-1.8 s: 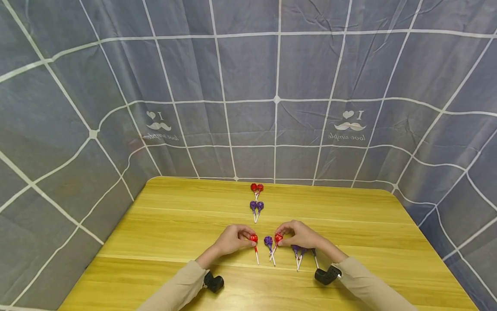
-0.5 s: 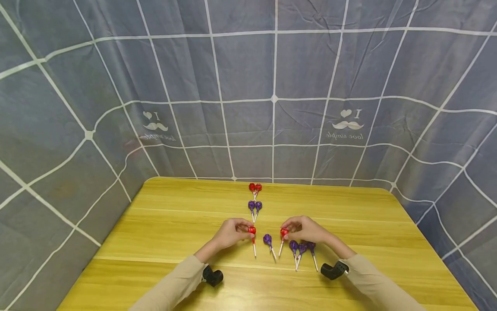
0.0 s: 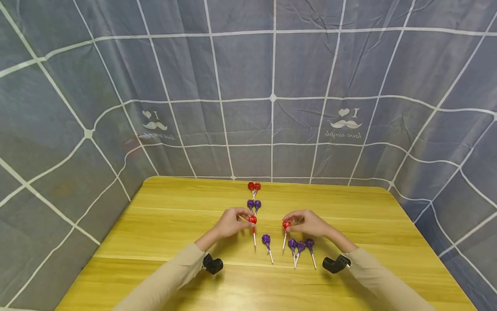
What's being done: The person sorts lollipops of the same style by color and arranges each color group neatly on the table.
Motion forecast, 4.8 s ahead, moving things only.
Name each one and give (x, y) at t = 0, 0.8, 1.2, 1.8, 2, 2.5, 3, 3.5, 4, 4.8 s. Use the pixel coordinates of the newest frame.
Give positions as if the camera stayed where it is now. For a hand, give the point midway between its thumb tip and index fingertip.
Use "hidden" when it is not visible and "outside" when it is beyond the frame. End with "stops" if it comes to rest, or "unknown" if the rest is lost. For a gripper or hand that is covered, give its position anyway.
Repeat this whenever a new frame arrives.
red lollipop: (253, 225) (259, 202) (262, 195) (264, 188) (266, 187) (269, 186) (271, 188) stops
red lollipop: (287, 228) (284, 210) (281, 197) (277, 189) stops
left hand: (252, 222) (257, 199) (259, 192) (262, 185) (263, 185) (267, 183) stops
right hand: (283, 226) (282, 207) (278, 195) (275, 187) stops

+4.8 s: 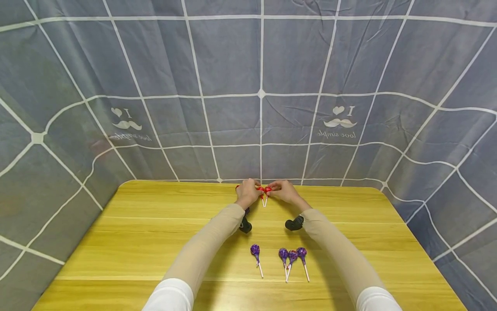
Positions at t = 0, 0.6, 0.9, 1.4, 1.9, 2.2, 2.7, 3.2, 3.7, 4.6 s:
left hand: (260, 189) (256, 185) (251, 184) (249, 190) (236, 190) (235, 200) (240, 224) (250, 242) (256, 252) (255, 255)
right hand: (266, 190) (268, 189) (267, 190) (272, 195) (280, 204) (285, 211) (286, 229) (281, 250) (280, 256) (277, 256)

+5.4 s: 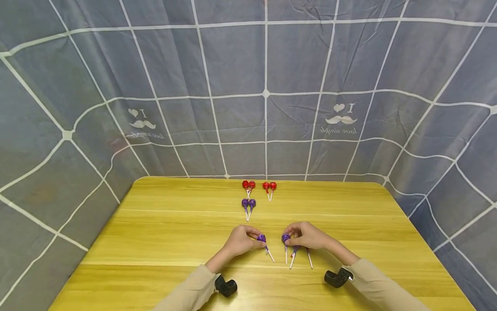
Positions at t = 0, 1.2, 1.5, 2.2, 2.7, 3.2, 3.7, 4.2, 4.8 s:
purple lollipop: (263, 242) (264, 216) (266, 211) (270, 206) stops
purple lollipop: (286, 242) (281, 217) (279, 212) (280, 206) (278, 206) (276, 207) stops
left hand: (261, 241) (263, 214) (265, 209) (267, 204) (269, 205) (268, 204) stops
right hand: (282, 240) (278, 216) (276, 210) (277, 203) (276, 205) (274, 206) stops

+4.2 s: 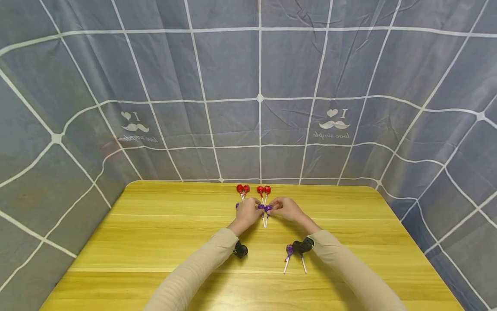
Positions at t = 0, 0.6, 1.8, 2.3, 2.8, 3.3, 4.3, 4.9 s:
right hand: (267, 210) (266, 210) (267, 210) (267, 210) (268, 210) (267, 210) (271, 208) (284, 212)

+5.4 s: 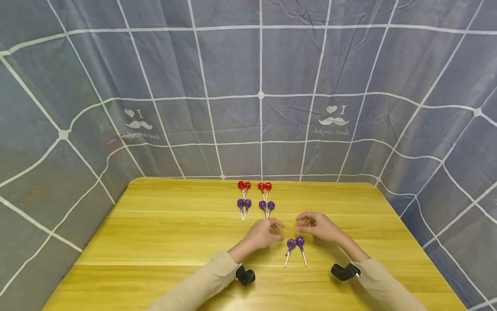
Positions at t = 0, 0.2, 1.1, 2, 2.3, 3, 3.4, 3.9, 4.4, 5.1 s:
purple lollipop: (290, 248) (290, 248) (290, 245) (285, 244) (284, 243) (283, 243) (283, 240) (284, 228) (284, 210) (286, 206)
purple lollipop: (301, 245) (301, 245) (301, 245) (300, 245) (300, 245) (301, 244) (300, 242) (300, 230) (303, 213) (299, 205)
left hand: (282, 234) (288, 240) (290, 244) (284, 243) (284, 243) (283, 241) (282, 238) (282, 224) (283, 205) (284, 201)
right hand: (294, 226) (297, 233) (298, 240) (295, 243) (295, 242) (295, 242) (296, 241) (296, 229) (299, 211) (296, 202)

